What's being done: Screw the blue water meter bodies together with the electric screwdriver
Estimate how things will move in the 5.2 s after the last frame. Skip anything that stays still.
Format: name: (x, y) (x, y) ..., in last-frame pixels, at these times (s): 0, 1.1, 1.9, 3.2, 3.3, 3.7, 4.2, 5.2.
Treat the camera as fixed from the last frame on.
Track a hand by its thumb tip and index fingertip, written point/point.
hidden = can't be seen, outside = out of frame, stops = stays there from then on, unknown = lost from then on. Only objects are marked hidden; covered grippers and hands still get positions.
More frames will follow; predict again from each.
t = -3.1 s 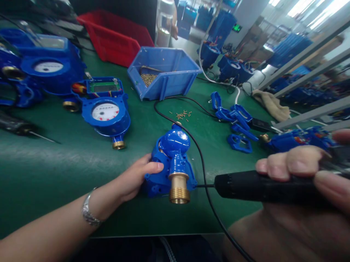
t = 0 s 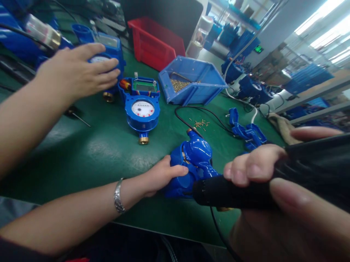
blue water meter body with brass pipe ends: (191, 167) (192, 169) (192, 169) (198, 176) (198, 175) (198, 173) (199, 172) (187, 169)
black corded electric screwdriver: hidden hidden hidden (315, 171) (312, 171) (285, 145) (248, 137) (344, 152)
left hand: (190, 169)/(186, 160) (191, 139)/(182, 130) (208, 105)/(205, 105) (190, 171)/(186, 174) (188, 184)/(191, 169) (193, 174)/(183, 160) (192, 174)/(181, 158) (179, 173)/(167, 162)
right hand: (269, 166)/(292, 136) (244, 174)/(262, 141) (239, 173)/(255, 149) unknown

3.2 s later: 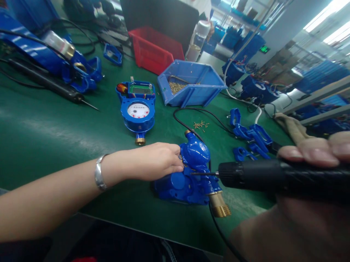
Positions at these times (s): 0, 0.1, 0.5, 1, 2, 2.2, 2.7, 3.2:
blue water meter body with brass pipe ends: (189, 175) (189, 175) (190, 173) (192, 171) (179, 169) (177, 170) (181, 179) (176, 182)
black corded electric screwdriver: (288, 163) (286, 163) (258, 136) (227, 131) (342, 149) (248, 165) (248, 179) (248, 179)
left hand: (181, 170)/(178, 174) (178, 183)/(184, 169) (183, 173)/(178, 160) (184, 173)/(177, 159) (170, 171)/(162, 162) (165, 173)/(147, 151) (214, 192)/(215, 174) (201, 179)/(205, 162)

